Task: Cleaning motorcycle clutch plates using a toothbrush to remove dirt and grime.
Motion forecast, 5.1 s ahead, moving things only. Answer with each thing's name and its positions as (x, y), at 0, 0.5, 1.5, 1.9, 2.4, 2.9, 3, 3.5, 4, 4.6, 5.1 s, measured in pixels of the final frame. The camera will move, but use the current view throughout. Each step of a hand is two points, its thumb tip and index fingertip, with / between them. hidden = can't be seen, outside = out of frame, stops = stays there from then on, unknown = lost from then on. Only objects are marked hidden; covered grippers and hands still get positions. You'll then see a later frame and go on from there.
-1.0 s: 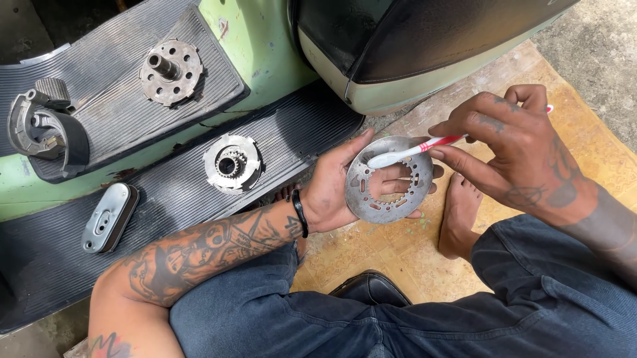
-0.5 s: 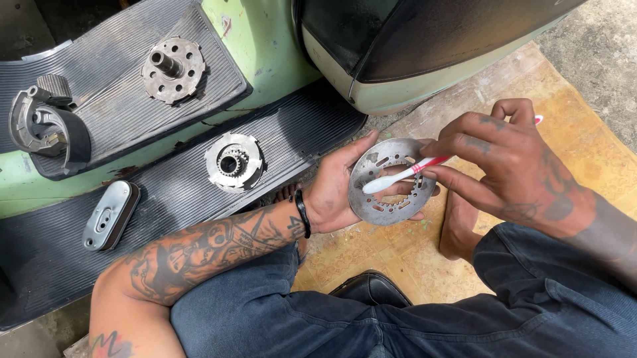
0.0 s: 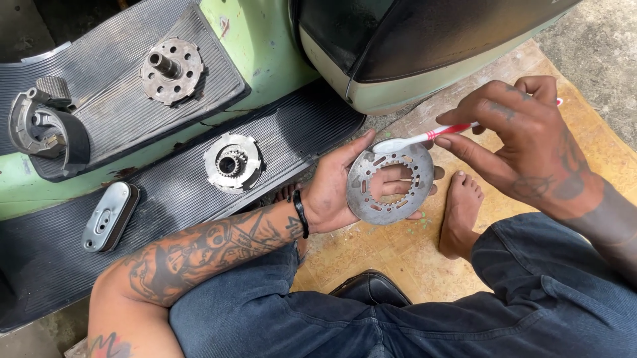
red and white toothbrush: (461, 126) (443, 152) (446, 146) (446, 151) (457, 132) (449, 145) (457, 132) (451, 143) (462, 128) (455, 135) (452, 140)
right hand: (437, 152)/(438, 134) (427, 169)/(423, 149) (428, 166)/(424, 146) (428, 172)/(426, 151) (435, 156)/(433, 138) (431, 166)/(430, 149) (435, 154)/(438, 139) (432, 165)/(432, 147) (440, 149)/(442, 134) (435, 157)/(439, 141) (433, 162)/(435, 146)

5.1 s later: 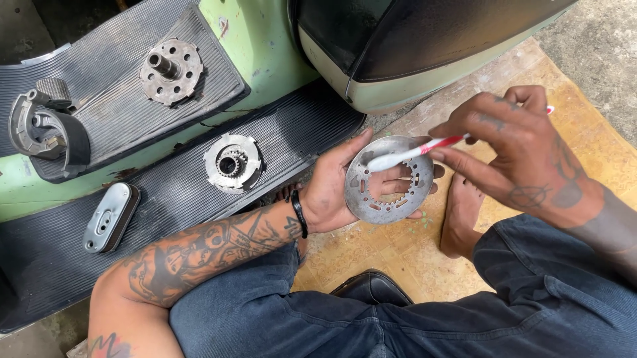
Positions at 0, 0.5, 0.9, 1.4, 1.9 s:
red and white toothbrush: (455, 139) (458, 133) (467, 126) (456, 140) (459, 136)
right hand: (435, 161)/(437, 145) (436, 155)/(439, 139) (442, 150)/(447, 133) (439, 159)/(439, 145) (441, 157)/(440, 142)

